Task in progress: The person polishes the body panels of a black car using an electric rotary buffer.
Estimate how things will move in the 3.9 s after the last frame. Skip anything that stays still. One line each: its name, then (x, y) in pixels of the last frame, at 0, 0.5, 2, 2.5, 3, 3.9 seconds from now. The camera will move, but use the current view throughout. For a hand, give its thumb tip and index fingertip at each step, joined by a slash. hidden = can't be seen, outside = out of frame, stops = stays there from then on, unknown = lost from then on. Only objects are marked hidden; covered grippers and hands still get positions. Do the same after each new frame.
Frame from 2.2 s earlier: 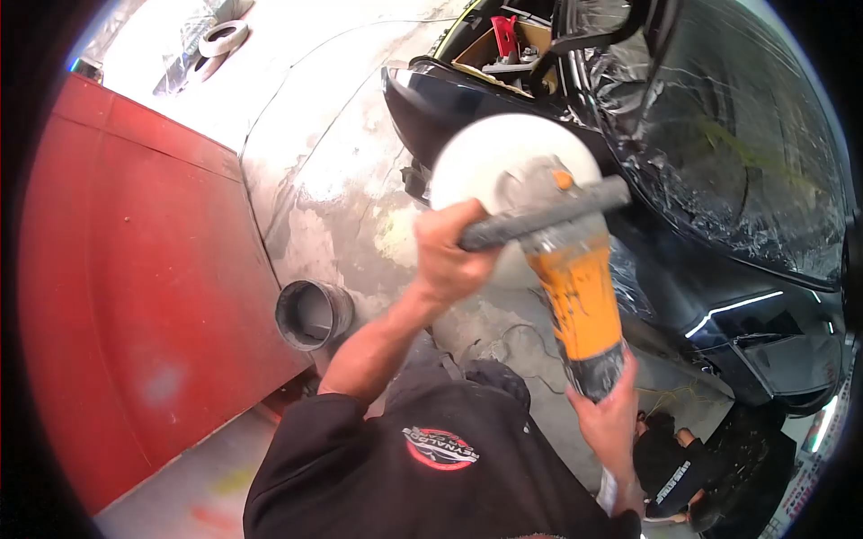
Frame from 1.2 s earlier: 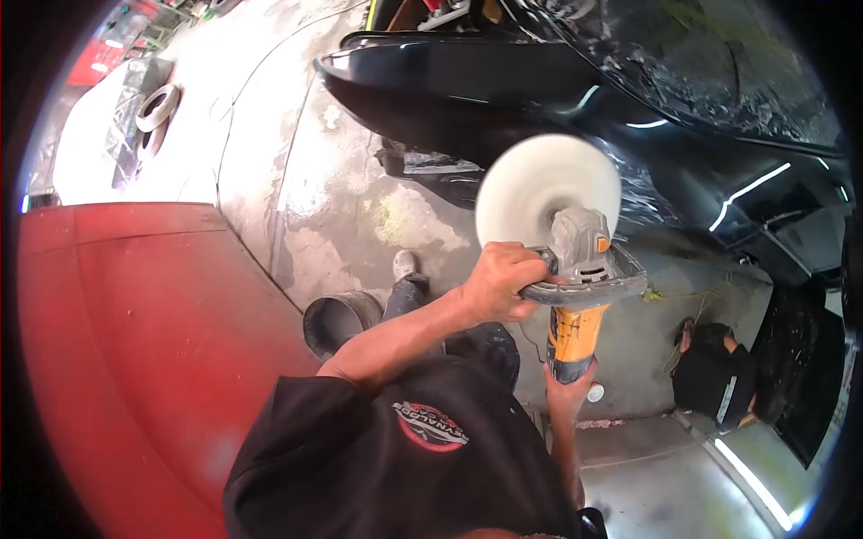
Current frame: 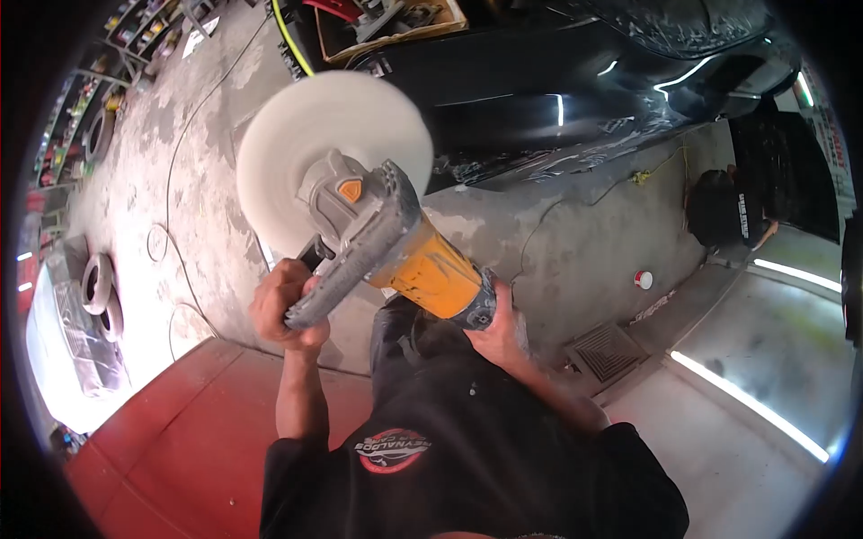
orange rotary buffer with white pad: (371, 222) (513, 235) (507, 228) (335, 229) (391, 242) (458, 226)
left hand: (320, 274)/(307, 290) (485, 285)/(495, 272) (499, 280)/(506, 268) (267, 277)/(266, 270) (337, 277)/(330, 273) (423, 251)/(422, 240)
right hand: (463, 315)/(490, 273) (461, 340)/(501, 323) (414, 319)/(448, 303) (286, 306)/(322, 302) (327, 332)/(370, 324) (373, 338)/(416, 328)

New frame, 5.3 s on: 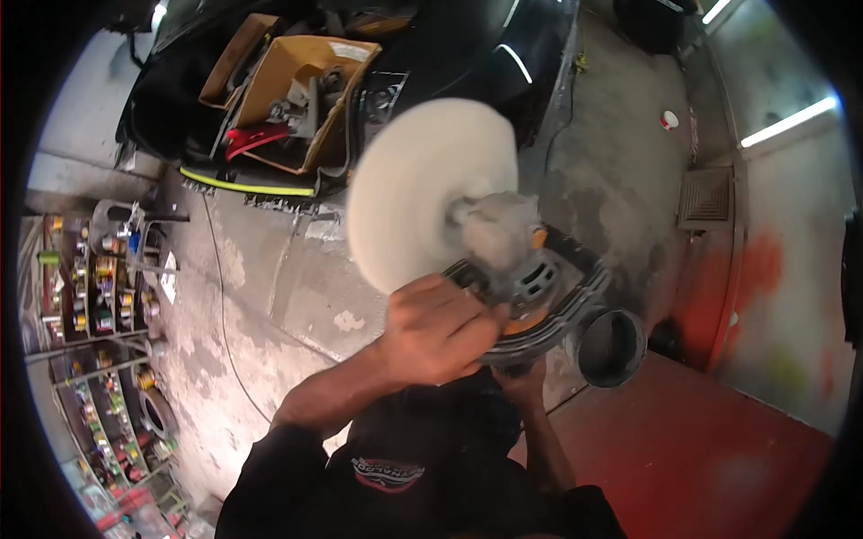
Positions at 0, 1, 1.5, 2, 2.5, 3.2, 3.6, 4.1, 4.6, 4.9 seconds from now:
orange rotary buffer with white pad: (499, 249) (479, 252) (478, 256) (470, 269) (462, 264) (480, 260) (480, 258) (471, 298) (482, 264) (462, 273)
left hand: (501, 322)/(482, 326) (457, 310)/(440, 321) (457, 309)/(441, 319) (457, 321)/(440, 332) (478, 317)/(461, 333) (469, 305)/(447, 321) (448, 304)/(432, 314) (449, 346)/(429, 356) (455, 310)/(434, 320) (440, 319)/(418, 333)
right hand: (490, 364)/(521, 334) (501, 333)/(524, 307) (512, 318)/(542, 292) (512, 340)/(540, 307) (479, 346)/(500, 319) (497, 342)/(521, 319) (510, 337)/(538, 312) (512, 352)/(533, 329) (521, 320)/(551, 298) (520, 317)/(544, 296)

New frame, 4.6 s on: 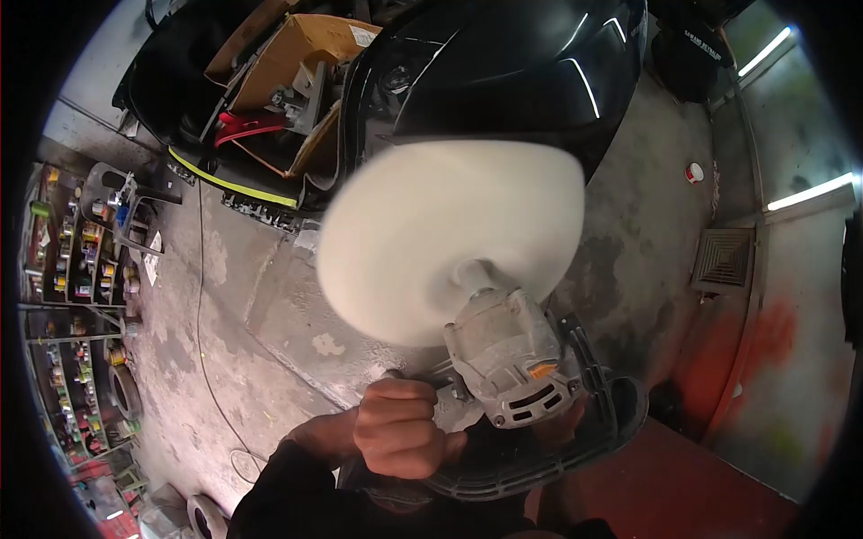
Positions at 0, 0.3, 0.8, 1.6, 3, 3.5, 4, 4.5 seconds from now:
orange rotary buffer with white pad: (499, 340) (470, 346) (591, 319) (661, 232) (694, 219) (749, 45) hidden hidden
left hand: (464, 426)/(432, 438) (442, 443)/(408, 459) (584, 453)/(541, 479) (758, 348)/(767, 327) (811, 418)/(778, 414) unknown
right hand: (529, 399)/(569, 378) (526, 392)/(558, 371) (555, 423)/(595, 388) (653, 400)/(675, 351) (758, 385)/(776, 300) (809, 286)/(809, 233) (828, 182)/(812, 129) (821, 147)/(801, 104)

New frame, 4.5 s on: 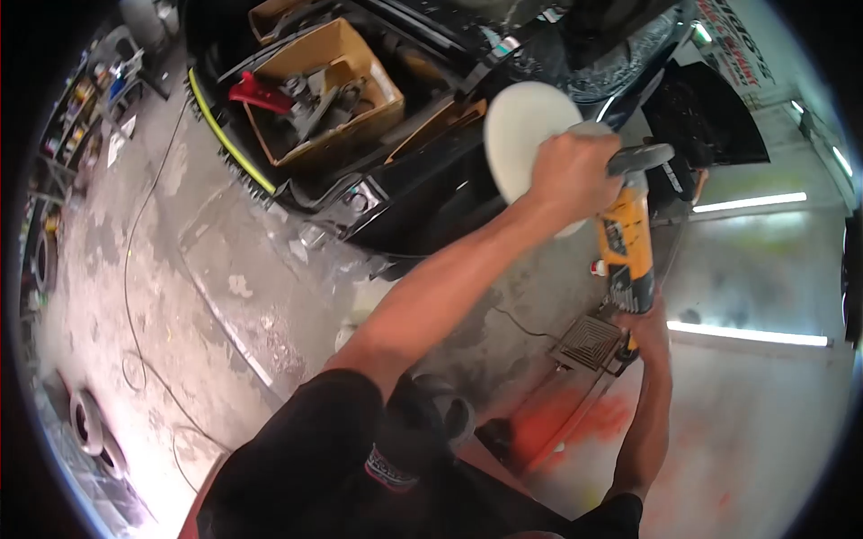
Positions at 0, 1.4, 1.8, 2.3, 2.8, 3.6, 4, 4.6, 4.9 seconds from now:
orange rotary buffer with white pad: (610, 191) (646, 183) (613, 198) (642, 177) (679, 146) (653, 172) (669, 155) (635, 188) (654, 172)
left hand: (613, 177)/(612, 157) (662, 172)/(664, 164) (638, 221)/(639, 212) (654, 182)/(656, 173) (690, 136)/(695, 129) (671, 176)/(673, 170) (678, 142)/(677, 136) (665, 199)/(667, 194) (668, 165)/(668, 157)
right hand: (618, 315)/(631, 283) (625, 265)/(631, 252) (621, 295)/(629, 271) (632, 268)/(639, 251) (660, 213)/(664, 202) (645, 246)/(646, 230) (655, 211)/(656, 202) (631, 263)/(630, 246) (638, 230)/(640, 221)

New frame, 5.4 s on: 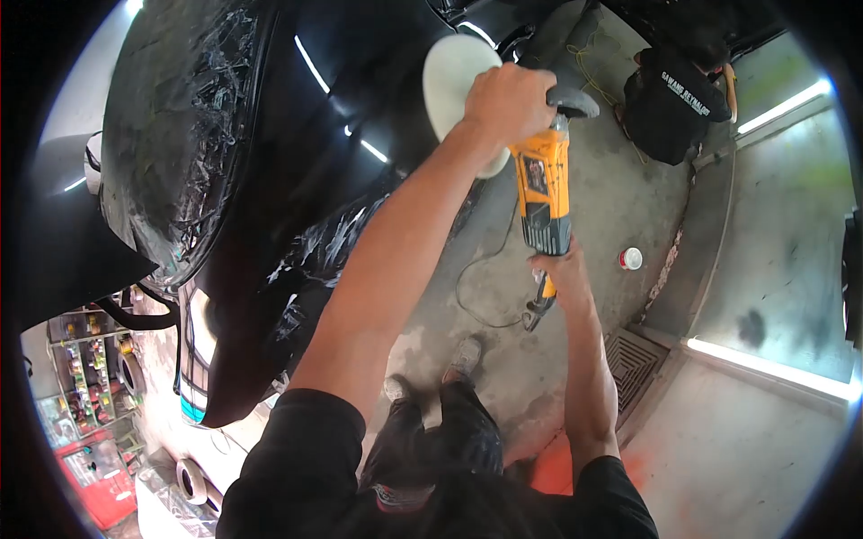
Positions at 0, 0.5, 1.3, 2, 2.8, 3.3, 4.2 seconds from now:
orange rotary buffer with white pad: (534, 141) (523, 185) (415, 289) (537, 100) (432, 219) (480, 129) (475, 83)
left hand: (545, 108)/(542, 95) (540, 162)/(538, 143) (424, 334)/(409, 336) (542, 91)/(530, 77) (422, 258)/(408, 276) (492, 140)/(475, 129) (494, 74)/(484, 69)
right hand: (531, 260)/(543, 237) (530, 299)/(542, 272) (473, 401)/(487, 362) (572, 226)/(583, 201) (537, 307)/(542, 258) (551, 257)/(562, 218) (535, 225)/(553, 178)

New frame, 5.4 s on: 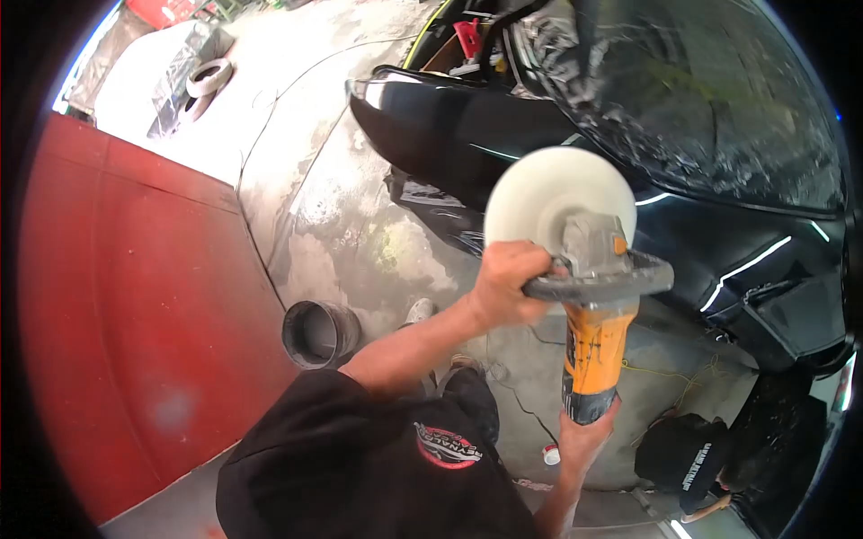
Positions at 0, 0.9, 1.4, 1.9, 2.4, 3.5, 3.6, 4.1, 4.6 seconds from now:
orange rotary buffer with white pad: (593, 269) (466, 165) (428, 144) (291, 131) (276, 134) (347, 84) (338, 75) (365, 95) (317, 154)
left hand: (555, 277)/(538, 278) (410, 158)/(395, 154) (381, 156)/(370, 174) (270, 161)/(272, 168) (259, 161)/(259, 170) (304, 75)/(298, 75) (295, 67)/(293, 66) (317, 100)/(314, 85) (276, 187)/(268, 186)
right hand: (567, 408)/(608, 385) (524, 334)/(563, 287) (548, 314)/(578, 233) (316, 206)/(343, 118) (283, 200)/(313, 118) (361, 241)/(420, 171) (361, 214)/(416, 141) (408, 243)/(456, 165) (344, 265)/(384, 169)

